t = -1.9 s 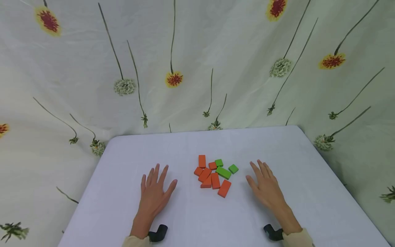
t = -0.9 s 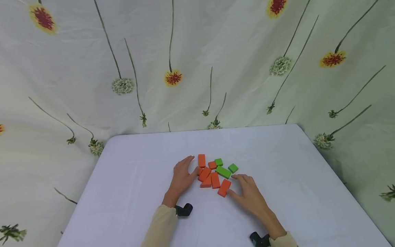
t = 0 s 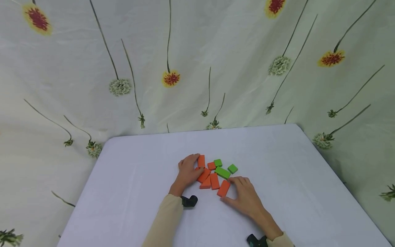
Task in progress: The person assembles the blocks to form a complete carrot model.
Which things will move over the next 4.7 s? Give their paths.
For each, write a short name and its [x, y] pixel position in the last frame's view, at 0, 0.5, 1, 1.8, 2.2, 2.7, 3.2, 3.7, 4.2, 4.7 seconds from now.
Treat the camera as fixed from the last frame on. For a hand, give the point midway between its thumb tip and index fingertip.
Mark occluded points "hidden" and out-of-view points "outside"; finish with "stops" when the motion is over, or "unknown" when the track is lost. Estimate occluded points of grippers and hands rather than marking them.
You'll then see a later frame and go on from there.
orange rectangular block: [201, 161] [201, 161] [200, 160] [196, 168] [195, 178] [196, 191] [197, 198] stops
orange rectangular block: [224, 189] [224, 188] [224, 188] [225, 187] [222, 187] [217, 191] [211, 199] [206, 201] stops
left hand: [193, 161] [193, 160] [192, 160] [188, 168] [187, 179] [188, 190] [190, 197] stops
right hand: [217, 188] [217, 188] [217, 188] [217, 188] [215, 187] [209, 191] [203, 198] [199, 200] stops

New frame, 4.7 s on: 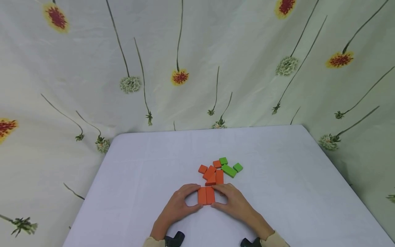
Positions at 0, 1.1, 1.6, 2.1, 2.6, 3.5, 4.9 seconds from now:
orange rectangular block: [220, 177] [220, 177] [220, 178] [220, 178] [222, 180] [220, 190] [219, 192]
right hand: [203, 195] [212, 180] [212, 178] [212, 177] [213, 179] [211, 189] [210, 192]

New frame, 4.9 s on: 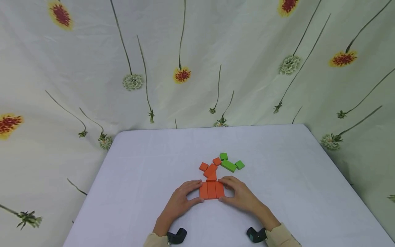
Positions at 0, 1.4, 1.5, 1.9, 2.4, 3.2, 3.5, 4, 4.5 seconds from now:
right hand: [211, 189] [203, 174] [202, 173] [198, 170] [196, 168] stops

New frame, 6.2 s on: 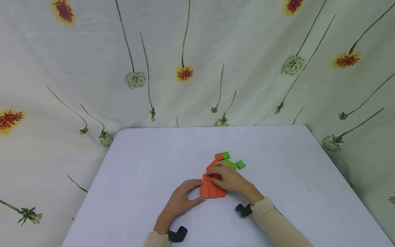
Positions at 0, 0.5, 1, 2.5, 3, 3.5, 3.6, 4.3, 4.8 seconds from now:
small orange square block: [219, 156] [219, 156] [219, 156] [221, 155] [221, 154] [220, 159] [219, 161] [216, 172] [215, 176]
orange triangular block: [215, 176] [216, 173] [215, 171] [216, 168] stops
right hand: [201, 177] [204, 173] [205, 169] [212, 154] [213, 155] [212, 159] [212, 161] [209, 172] [208, 176]

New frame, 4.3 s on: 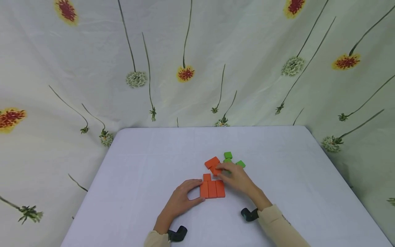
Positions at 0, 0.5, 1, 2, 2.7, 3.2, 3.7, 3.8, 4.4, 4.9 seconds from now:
small orange square block: [217, 172] [215, 176] [215, 176] [215, 176] [220, 203] stops
right hand: [209, 172] [208, 176] [207, 176] [208, 178] [211, 202] [211, 203] [204, 180] [202, 179] [199, 176] [202, 179]

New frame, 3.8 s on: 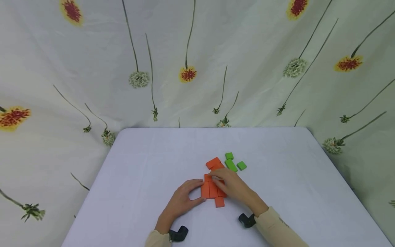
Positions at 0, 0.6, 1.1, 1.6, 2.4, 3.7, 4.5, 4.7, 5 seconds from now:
small orange square block: [208, 178] [208, 176] [210, 179] [211, 197] [210, 203] stops
right hand: [203, 179] [200, 176] [203, 180] [204, 196] [205, 203] [210, 187] [205, 163] stops

